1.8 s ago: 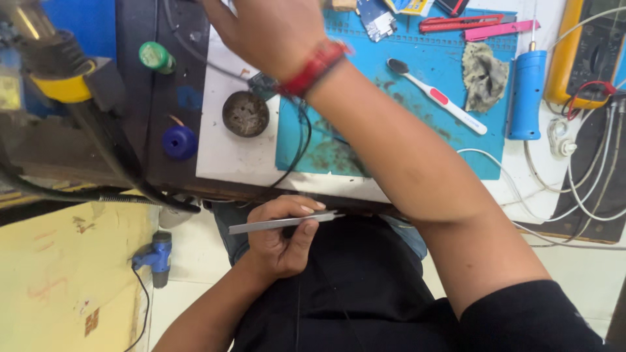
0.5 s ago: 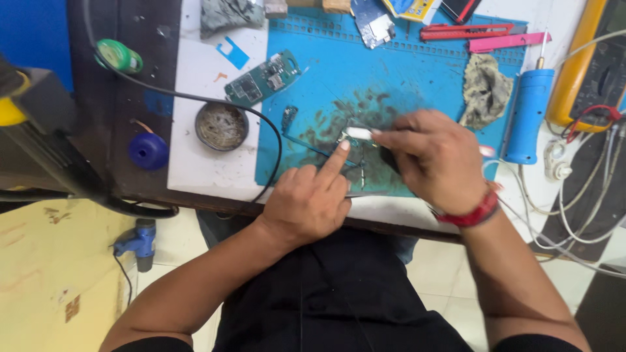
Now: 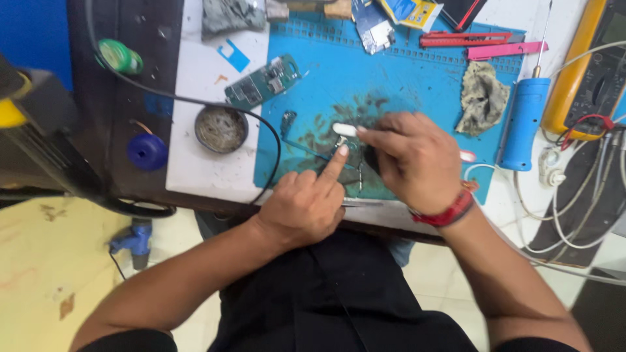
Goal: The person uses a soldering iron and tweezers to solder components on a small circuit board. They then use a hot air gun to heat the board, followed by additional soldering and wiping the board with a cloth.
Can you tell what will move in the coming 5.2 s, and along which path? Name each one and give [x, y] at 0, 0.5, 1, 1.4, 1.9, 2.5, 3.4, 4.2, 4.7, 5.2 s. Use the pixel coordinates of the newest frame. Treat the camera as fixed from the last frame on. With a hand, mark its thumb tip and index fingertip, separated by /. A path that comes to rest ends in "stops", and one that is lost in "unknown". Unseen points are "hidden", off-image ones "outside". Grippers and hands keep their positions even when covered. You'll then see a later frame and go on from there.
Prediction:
red and white toothbrush: [403, 143] [399, 139] [446, 102] stops
metal tweezers: [347, 203] [348, 202] [354, 216] [425, 201] [489, 140] [493, 169] [398, 232] [358, 232] [374, 229] [406, 181]
dirty beige cloth: [482, 98] [482, 98] [482, 98] [482, 98] [482, 98] [473, 79] [363, 208] [344, 213] [375, 216] [427, 199]
left hand: [340, 198]/[324, 200] [340, 199]/[325, 200] [361, 219]/[347, 214] [367, 221]/[371, 202] [365, 210]/[351, 209] [366, 207]/[362, 191] [356, 174]/[372, 171] [351, 177]/[370, 177] [370, 248]/[373, 205] [392, 308]/[403, 282]
right hand: [387, 152]/[367, 137] [376, 144]/[358, 131] [408, 193]/[404, 160] [426, 201]/[416, 196] [473, 122]/[488, 114] [475, 146]/[485, 143] [382, 211]/[389, 210] [375, 218]/[370, 217] [380, 226]/[370, 209] [392, 162]/[393, 151]

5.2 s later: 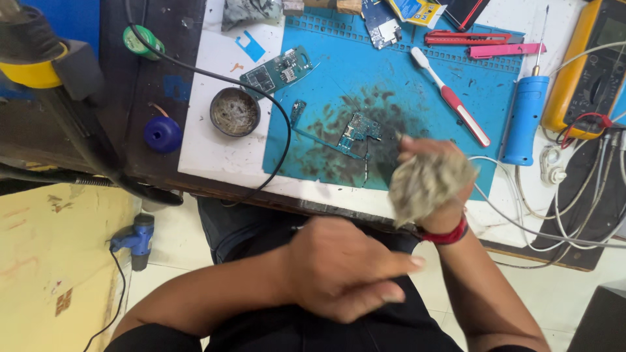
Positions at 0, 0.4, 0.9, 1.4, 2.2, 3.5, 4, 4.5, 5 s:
metal tweezers: [410, 170] [435, 137] [445, 130] [396, 179] [325, 212] hidden hidden hidden [380, 203]
dirty beige cloth: [430, 186] [409, 136] [435, 122] [389, 173] [365, 214] [339, 242] [333, 240] [345, 228] [382, 206]
left hand: [395, 283]/[407, 256] [358, 172]/[355, 147] [358, 169]/[355, 146] [357, 180]/[353, 169] [357, 214]/[358, 200] [347, 228]/[354, 215] [338, 215]/[339, 199] [346, 224]/[345, 207] [397, 249]/[388, 219]
right hand: [397, 151]/[399, 138] [385, 134]/[386, 121] [402, 124]/[412, 104] [398, 193]/[369, 208] [356, 224]/[370, 214] [357, 217]/[355, 216] [349, 220]/[342, 210] [352, 215]/[348, 193] [385, 186]/[378, 165]

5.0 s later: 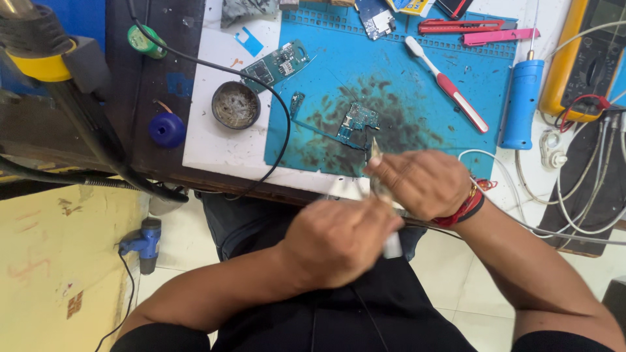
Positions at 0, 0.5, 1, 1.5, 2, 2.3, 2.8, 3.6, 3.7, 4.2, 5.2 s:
metal tweezers: [380, 191] [428, 127] [412, 135] [411, 139] [410, 142] [410, 141] [410, 136] [410, 135] [409, 139] [410, 135] [474, 125]
dirty beige cloth: [382, 191] [419, 140] [401, 148] [395, 151] [392, 153] [391, 153] [394, 149] [394, 147] [392, 151] [392, 148] [466, 134]
left hand: [398, 231]/[388, 202] [356, 152]/[351, 134] [357, 148]/[352, 126] [356, 147]/[351, 125] [355, 148]/[350, 126] [355, 149]/[350, 127] [354, 148]/[349, 127] [354, 148]/[349, 126] [355, 148]/[350, 126] [353, 149]/[349, 126] [365, 157]/[352, 114]
right hand: [385, 174]/[377, 153] [386, 123]/[386, 116] [380, 139]/[378, 116] [375, 146]/[376, 117] [371, 147]/[374, 118] [371, 148]/[374, 118] [373, 147]/[375, 117] [372, 147]/[374, 116] [371, 148]/[374, 117] [371, 145]/[374, 115] [446, 103]/[444, 90]

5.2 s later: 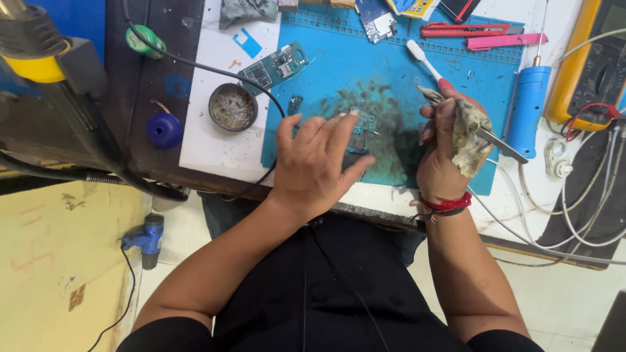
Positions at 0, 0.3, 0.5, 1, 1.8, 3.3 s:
metal tweezers: [476, 128] [469, 129] [460, 131] [442, 135] [398, 141] [402, 136]
dirty beige cloth: [468, 137] [460, 138] [451, 141] [433, 144] [382, 154] [383, 147]
small circuit board with a long thin arm: [362, 126] [359, 125] [355, 127] [350, 130] [335, 125] [334, 119]
left hand: [364, 158]/[351, 115] [354, 155]/[353, 126] [336, 155]/[345, 126] [361, 153]/[330, 100] [339, 143]/[328, 96] [342, 145]/[332, 116]
right hand: [448, 106]/[447, 91] [442, 104]/[441, 86] [434, 108]/[436, 90] [411, 121]/[412, 101] [365, 153]/[367, 120] [359, 148]/[367, 116]

